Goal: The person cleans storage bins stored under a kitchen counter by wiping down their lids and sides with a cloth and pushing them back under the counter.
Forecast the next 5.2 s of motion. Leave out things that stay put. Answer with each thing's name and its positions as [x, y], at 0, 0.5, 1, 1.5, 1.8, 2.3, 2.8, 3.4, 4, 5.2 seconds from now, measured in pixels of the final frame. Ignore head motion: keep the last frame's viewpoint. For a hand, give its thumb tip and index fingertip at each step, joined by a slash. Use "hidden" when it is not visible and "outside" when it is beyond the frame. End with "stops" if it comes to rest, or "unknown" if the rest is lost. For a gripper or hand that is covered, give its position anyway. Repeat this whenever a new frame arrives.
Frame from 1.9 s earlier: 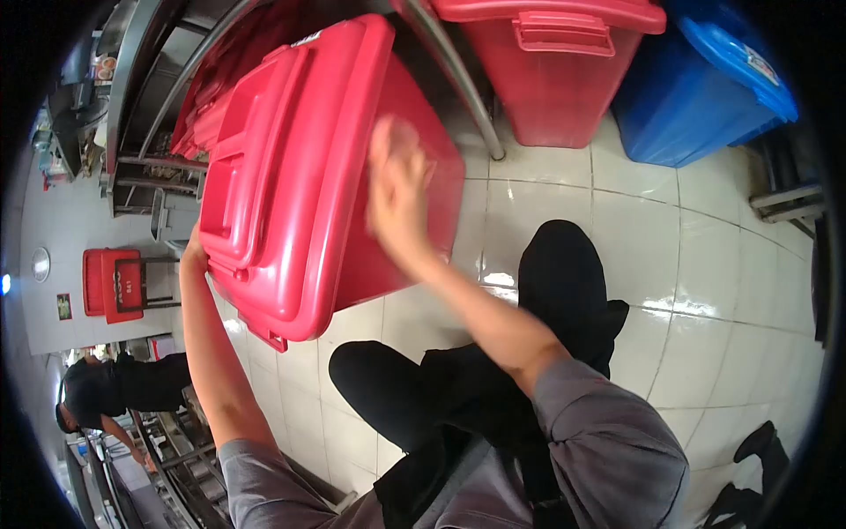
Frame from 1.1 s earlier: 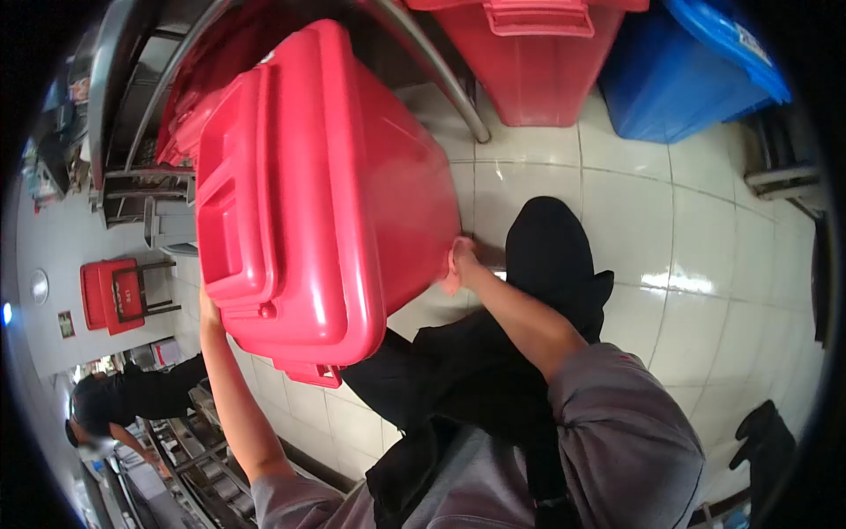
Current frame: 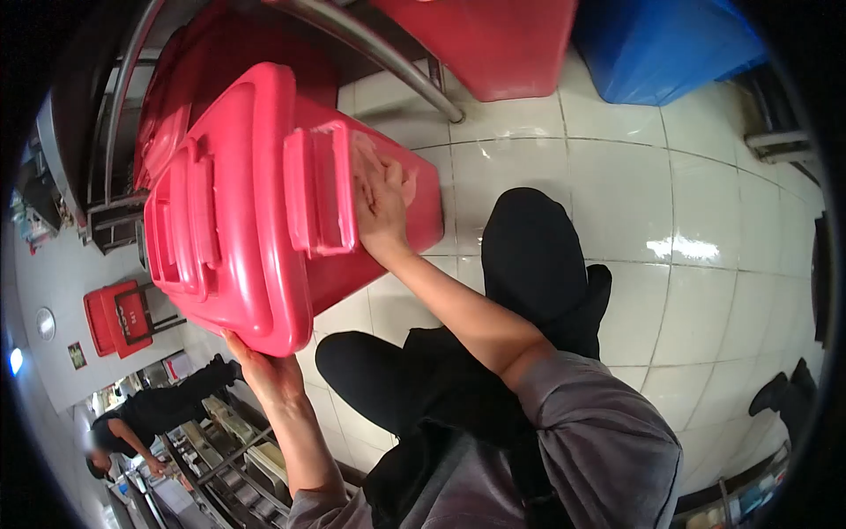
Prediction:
pink cleaning cloth: [378, 169] [378, 211] [303, 161] [347, 193] [289, 304] [300, 323] [264, 127] [287, 57] [315, 94] [301, 342]
red storage bin with domed lid: [291, 212] [275, 205] [245, 214] [239, 211] [241, 217] [241, 213] [241, 221] [234, 228] [256, 238] [255, 198]
left hand: [222, 328]/[237, 300] [225, 326]/[238, 292] [227, 327]/[239, 292] [225, 323]/[246, 286] [225, 324]/[243, 285] [231, 323]/[246, 290] [228, 327]/[242, 293] [228, 328]/[242, 298] [239, 353]/[253, 326] [165, 241]/[197, 236]
right hand: [353, 185]/[354, 155] [366, 230]/[375, 200] [317, 189]/[310, 150] [354, 207]/[342, 183] [316, 328]/[283, 281] [316, 340]/[276, 343] [264, 144]/[274, 116] [266, 30]/[301, 79] [282, 103]/[308, 99] [294, 350]/[299, 352]

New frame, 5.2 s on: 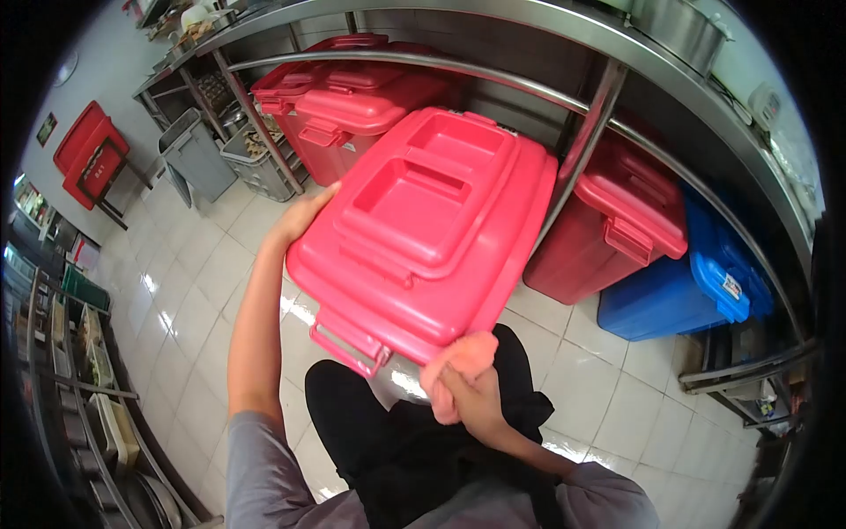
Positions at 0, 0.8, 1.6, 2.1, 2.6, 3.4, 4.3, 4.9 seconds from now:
pink cleaning cloth: [459, 365] [521, 220] [502, 114] [492, 104] [479, 104] [345, 117] [251, 239] [246, 207]
red storage bin with domed lid: [423, 238] [470, 167] [473, 157] stops
red storage bin labeled Vetsin: [360, 116] [360, 116] [360, 116] [360, 116] [359, 133] [288, 186] [295, 179] [290, 177]
left hand: [339, 183]/[337, 206] [485, 206]/[469, 144] [500, 166]/[489, 115] [382, 132]/[380, 135] [345, 138]/[351, 135] [232, 244]/[247, 233] [236, 247]/[253, 240] [237, 247]/[254, 237]
right hand: [444, 368]/[441, 372] [531, 207]/[519, 210] [487, 117]/[508, 117] [476, 104]/[491, 86] [466, 104]/[473, 85] [354, 123]/[354, 109] [263, 237]/[265, 229] [227, 226]/[223, 216]

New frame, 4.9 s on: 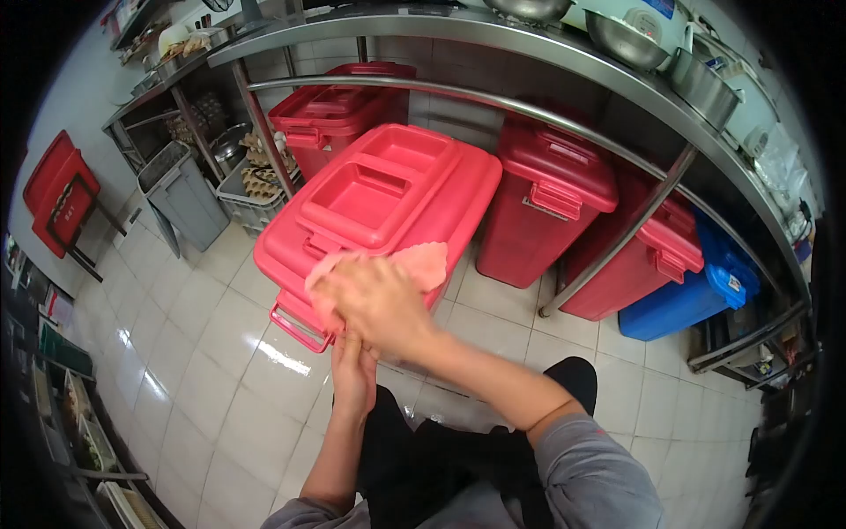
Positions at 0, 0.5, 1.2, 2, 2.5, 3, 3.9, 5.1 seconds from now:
pink cleaning cloth: [377, 272] [400, 295] [441, 303] [454, 274] [444, 339] [495, 264] [428, 249] [519, 274]
red storage bin labeled Vetsin: [381, 227] [399, 241] [420, 236] [417, 242] [477, 257] [434, 248] [420, 283] [420, 286]
left hand: [351, 325]/[363, 308] [351, 319]/[371, 305] [350, 321]/[354, 300] [350, 326]/[356, 306] [470, 330]/[467, 317] [334, 321]/[329, 306] [419, 362]/[409, 357] [431, 389]/[409, 350]
right hand: [348, 299]/[337, 286] [411, 303]/[398, 292] [445, 287]/[447, 275] [452, 271]/[453, 262] [448, 331]/[435, 333] [509, 284]/[501, 263] [423, 243]/[427, 251] [528, 293]/[516, 275]

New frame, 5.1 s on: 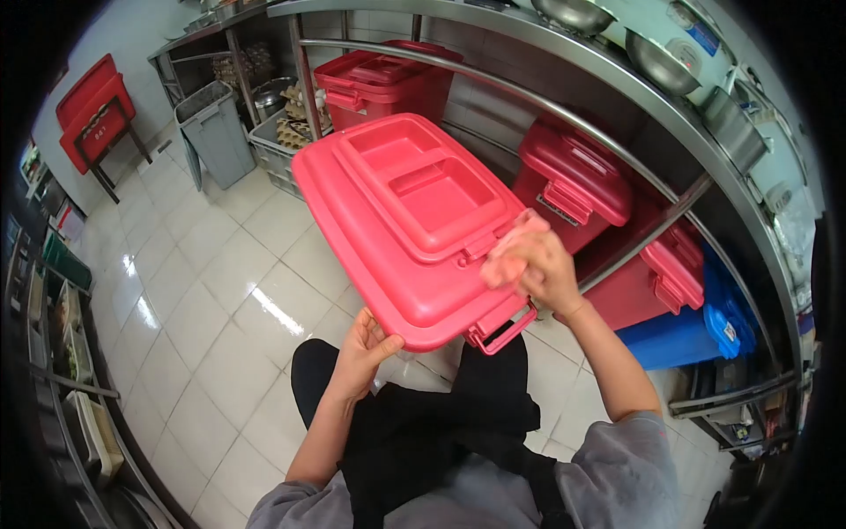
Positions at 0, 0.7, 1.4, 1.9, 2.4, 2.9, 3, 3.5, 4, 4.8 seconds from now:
pink cleaning cloth: [513, 251] [416, 119] [404, 150] [467, 277] [549, 229] [512, 214] [507, 211] [432, 317] [465, 242] [437, 205]
red storage bin labeled Vetsin: [416, 238] [416, 237] [408, 241] [415, 226] [414, 206] [395, 214] [395, 211] [397, 214] [461, 222] [421, 215]
left hand: [404, 337]/[393, 299] [441, 337]/[424, 302] [395, 311]/[397, 297] [319, 216]/[321, 217] [308, 201]/[314, 197] [299, 197]/[307, 191] [304, 194]/[311, 188] [302, 196]/[303, 194] [457, 327]/[448, 324] [392, 237]/[341, 214]
right hand: [518, 272]/[509, 250] [431, 131]/[433, 120] [412, 149]/[407, 151] [468, 308]/[462, 285] [545, 231]/[539, 223] [511, 230]/[508, 217] [510, 227]/[507, 211] [433, 312]/[444, 303] [466, 248]/[470, 242] [438, 208]/[434, 200]

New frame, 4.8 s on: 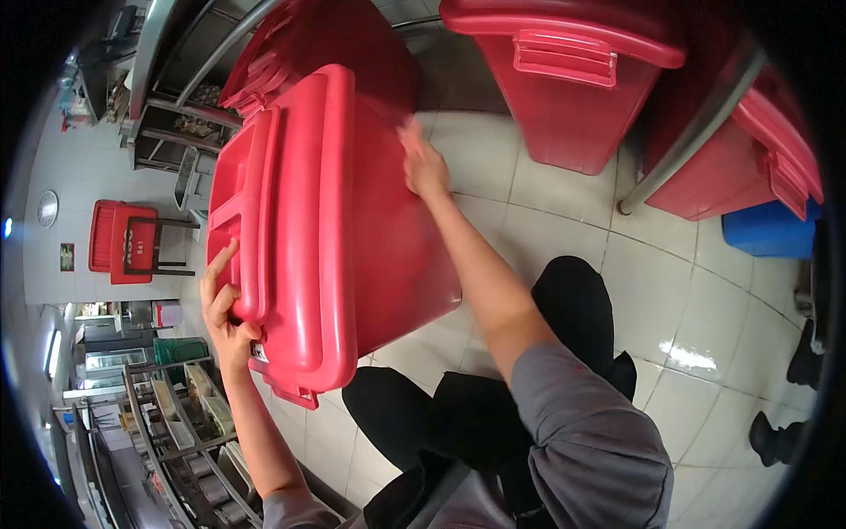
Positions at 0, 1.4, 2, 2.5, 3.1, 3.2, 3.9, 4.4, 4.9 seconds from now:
pink cleaning cloth: [412, 143] [474, 190] [514, 192] [491, 287] [567, 213] [574, 289] [510, 303] outside outside
red storage bin labeled Vetsin: [324, 231] [385, 272] [428, 232] [410, 228] [395, 257] [389, 240] [349, 220] [326, 170] [323, 142]
left hand: [262, 328]/[237, 304] [348, 277]/[285, 216] [395, 163]/[332, 150] [389, 156]/[327, 149] [413, 328]/[380, 236] [391, 350]/[370, 263] [353, 349]/[294, 303] [301, 233]/[259, 209] [276, 145]/[248, 128]
right hand: [414, 147]/[405, 138] [480, 228]/[481, 212] [495, 209]/[504, 189] [485, 274]/[484, 272] [556, 214]/[539, 191] [543, 269]/[535, 228] [477, 271]/[484, 257] outside unknown

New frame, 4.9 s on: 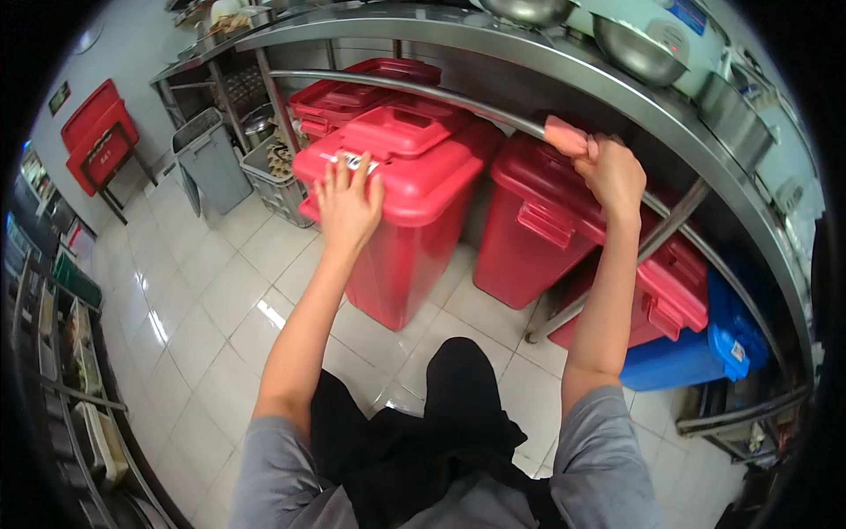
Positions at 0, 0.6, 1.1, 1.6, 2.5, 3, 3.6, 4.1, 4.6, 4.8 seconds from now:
pink cleaning cloth: [571, 139] [519, 111] [502, 106] [505, 105] [509, 105] [513, 107] [275, 218] [289, 195] [210, 214] [216, 208]
red storage bin labeled Vetsin: [400, 198] [439, 157] [448, 150] [404, 143] stops
red storage bin with recessed lid: [350, 99] [350, 99] [350, 99] [372, 137] [333, 180] [317, 195] [308, 212] [310, 208] [317, 204] [320, 207]
left hand: [377, 179]/[364, 153] [431, 150]/[422, 125] [449, 124]/[443, 107] [339, 110]/[348, 116] [276, 201]/[286, 195] [232, 260]/[241, 254] [222, 264]/[237, 251] [228, 262]/[234, 255] stops
right hand: [584, 155]/[596, 150] [512, 132]/[542, 126] [502, 124]/[523, 113] [504, 113]/[519, 110] [501, 106]/[523, 106] [514, 119]/[528, 101] [281, 209]/[285, 208] [287, 186]/[293, 186] [211, 204]/[215, 206] [208, 205]/[213, 206]

